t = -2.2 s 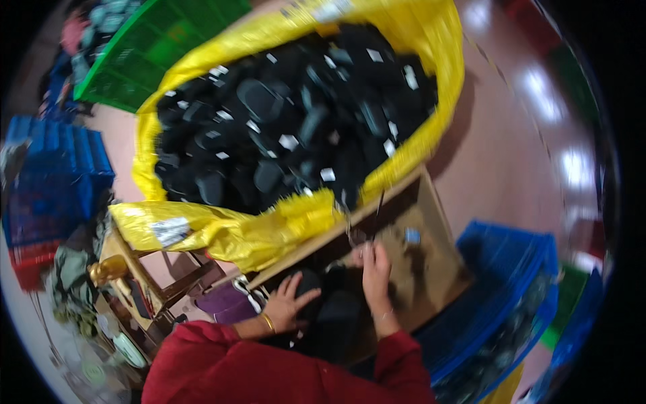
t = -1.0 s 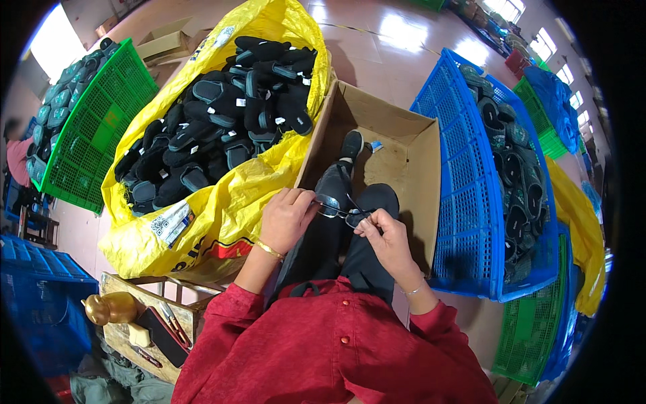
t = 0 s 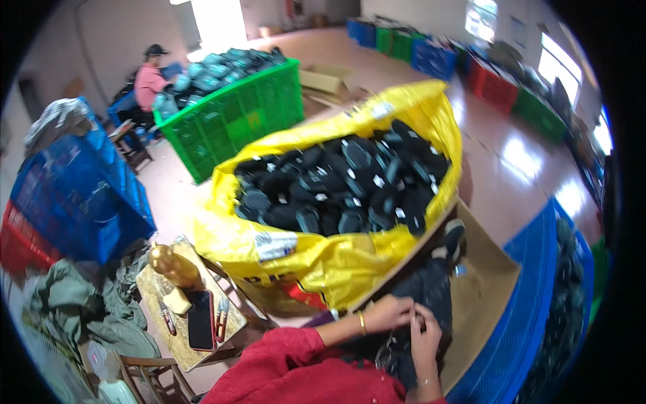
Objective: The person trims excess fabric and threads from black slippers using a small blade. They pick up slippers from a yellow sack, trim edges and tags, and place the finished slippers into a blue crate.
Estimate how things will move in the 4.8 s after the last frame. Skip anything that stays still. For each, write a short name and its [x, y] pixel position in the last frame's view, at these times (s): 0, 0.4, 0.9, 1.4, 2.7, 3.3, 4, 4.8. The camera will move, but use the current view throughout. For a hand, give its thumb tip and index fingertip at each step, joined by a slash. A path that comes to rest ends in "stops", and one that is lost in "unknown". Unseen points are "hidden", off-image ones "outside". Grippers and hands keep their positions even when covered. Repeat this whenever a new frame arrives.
metal-framed eyeglasses: [390, 351] [414, 334] [430, 315] [418, 326] [418, 317] [420, 316] stops
left hand: [413, 317]/[408, 314] [418, 316]/[416, 313] [415, 328]/[422, 311] [408, 322]/[410, 318] [407, 300]/[406, 300] [409, 300]/[411, 302] [409, 296]/[409, 297] [410, 297]/[414, 303]
right hand: [413, 317]/[416, 308] [434, 316]/[431, 312] [445, 306]/[443, 305] [439, 323]/[437, 327] [430, 332]/[435, 328] [435, 327]/[439, 326] stops

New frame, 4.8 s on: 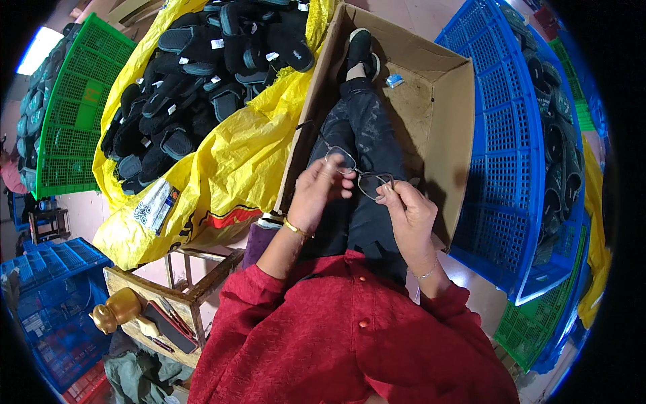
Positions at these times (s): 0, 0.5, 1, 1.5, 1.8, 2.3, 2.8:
metal-framed eyeglasses: [358, 173] [357, 164] [383, 180] [496, 246] [510, 280] [526, 308] [510, 356]
left hand: [331, 159]/[344, 160] [359, 176]/[373, 191] [346, 157]/[349, 149] [371, 254]/[403, 194] [370, 394]/[426, 260] outside/[396, 316] unknown
right hand: [383, 190]/[387, 188] [377, 196]/[378, 193] [425, 197]/[423, 200] [569, 320]/[549, 273] [566, 354]/[552, 300] unknown

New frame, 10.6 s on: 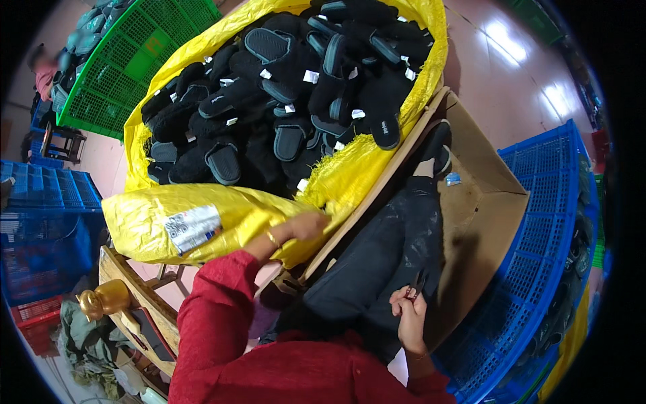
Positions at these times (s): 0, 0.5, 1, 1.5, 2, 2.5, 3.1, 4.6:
red-handled thread snips: [414, 289] [390, 251] [423, 232] [419, 224] [424, 224] [439, 232] [425, 340] [409, 352]
black fuzzy slipper: [382, 111] [382, 111] [382, 111] [382, 111] [386, 109] [435, 173] [401, 371] [412, 381]
large yellow woven sack: [278, 131] [279, 145] [283, 143] [281, 140] [270, 154] stops
left hand: [325, 225]/[325, 214] [328, 235]/[325, 237] [363, 191]/[355, 188] [360, 189]/[360, 196] [380, 130]/[364, 129] [370, 193]/[375, 166] [345, 345]/[353, 335] [401, 335]/[396, 331]
right hand: [401, 298]/[400, 296] [379, 256]/[371, 255] [409, 239]/[400, 239] [404, 236]/[395, 237] [404, 235]/[396, 236] [426, 233]/[412, 233] [397, 344]/[406, 321] [401, 351]/[413, 352]

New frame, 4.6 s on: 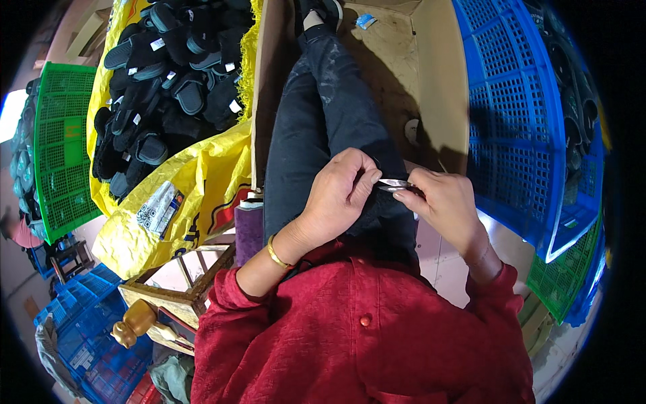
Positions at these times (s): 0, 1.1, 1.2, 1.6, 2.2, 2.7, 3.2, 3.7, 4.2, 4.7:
red-handled thread snips: [396, 185] hidden hidden [461, 199] [433, 143] [400, 164] [371, 124] [381, 115] [414, 150] [404, 143]
black fuzzy slipper: [376, 207] [382, 199] [381, 208] [411, 209] [406, 142] [373, 134] [336, 128] [333, 149] [355, 162] [347, 158]
left hand: [377, 173]/[368, 173] [360, 176]/[368, 181] [362, 180]/[374, 185] [382, 166]/[394, 163] [363, 120]/[373, 121] [370, 131]/[367, 122] [330, 161]/[326, 142] [325, 204]/[326, 149] [340, 198]/[350, 159] [336, 202]/[332, 173]
right hand: [398, 196]/[420, 191] [426, 201]/[443, 171] [420, 213]/[440, 179] [421, 207]/[444, 185] [396, 162]/[423, 134] [378, 180]/[391, 146] [343, 159]/[344, 141] [350, 138]/[354, 126] [379, 152]/[380, 139] [375, 174]/[371, 141]

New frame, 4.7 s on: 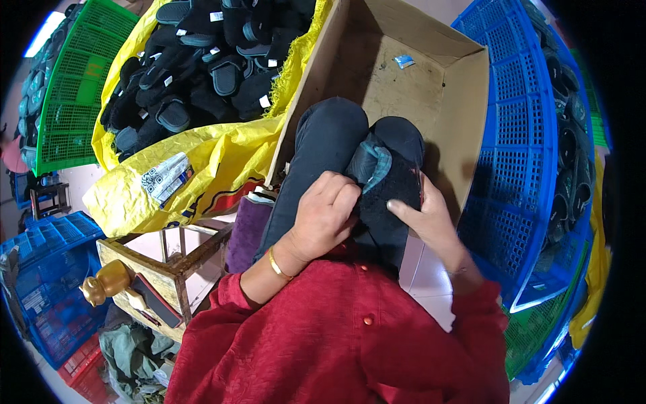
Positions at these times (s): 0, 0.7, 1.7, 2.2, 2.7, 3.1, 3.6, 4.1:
red-handled thread snips: [421, 185] [404, 169] [414, 197] [395, 175] [395, 185] [377, 200] [356, 232] [364, 220]
black fuzzy slipper: [384, 184] [368, 181] [385, 176] [369, 162] [369, 171] [359, 176] [347, 244] [356, 231]
left hand: [349, 217]/[358, 192] [341, 216]/[337, 197] [367, 183]/[368, 155] [369, 187]/[364, 165] [362, 217]/[361, 173] [344, 220]/[345, 176] [322, 264]/[349, 222] [334, 250]/[354, 212]
right hand: [390, 203]/[394, 174] [361, 204]/[367, 174] [385, 201]/[386, 192] [364, 188]/[363, 179] [367, 194]/[368, 179] [371, 207]/[378, 190] [347, 268]/[364, 215] [357, 250]/[375, 210]

